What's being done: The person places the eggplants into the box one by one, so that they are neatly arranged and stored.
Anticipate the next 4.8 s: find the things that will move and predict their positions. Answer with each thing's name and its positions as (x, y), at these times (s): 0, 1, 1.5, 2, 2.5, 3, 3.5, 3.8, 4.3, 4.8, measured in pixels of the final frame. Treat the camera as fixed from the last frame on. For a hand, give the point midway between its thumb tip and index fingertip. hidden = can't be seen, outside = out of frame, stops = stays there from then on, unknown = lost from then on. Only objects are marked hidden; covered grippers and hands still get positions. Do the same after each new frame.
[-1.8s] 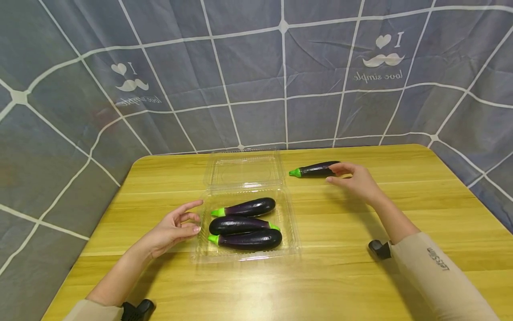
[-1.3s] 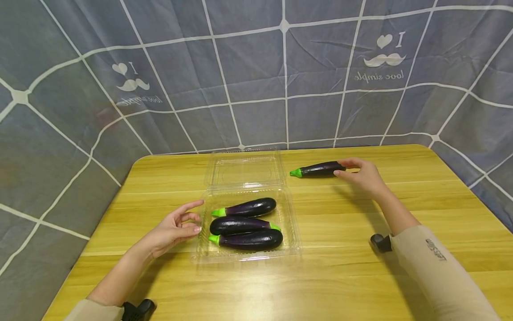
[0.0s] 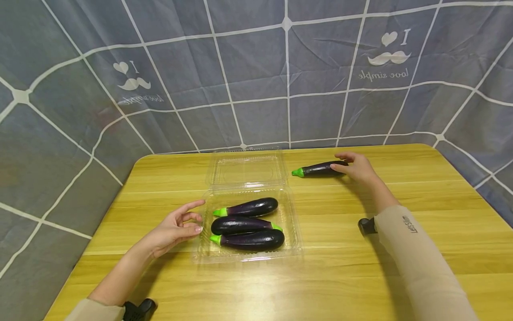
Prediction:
dark purple eggplant with green stem: (321, 169) (322, 171) (321, 171) (320, 172) (319, 172) (313, 173) (296, 180) (284, 184) (266, 193) (254, 200)
right hand: (331, 160) (332, 168) (330, 169) (330, 171) (331, 170) (324, 171) (308, 177) (296, 183) (278, 191) (265, 197)

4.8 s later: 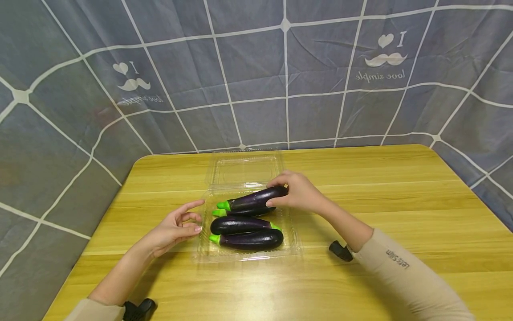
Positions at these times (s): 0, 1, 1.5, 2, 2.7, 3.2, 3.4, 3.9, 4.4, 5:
dark purple eggplant with green stem: (253, 200) (239, 203) (240, 206) (242, 210) stops
right hand: (264, 197) (249, 201) (250, 203) (252, 206) (271, 186) (284, 177) (289, 175) (287, 180) stops

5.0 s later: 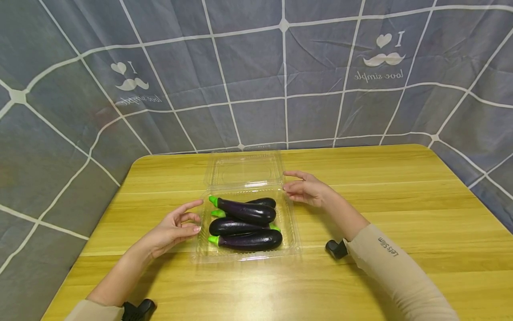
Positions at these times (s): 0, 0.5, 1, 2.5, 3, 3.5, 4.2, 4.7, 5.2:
clear plastic box's hinged lid: (244, 169) (243, 152) (240, 153) (242, 204) (243, 205) (243, 213) stops
right hand: (283, 181) (283, 180) (282, 184) (287, 192) (287, 187) (289, 192) (290, 214) (289, 220) (289, 221)

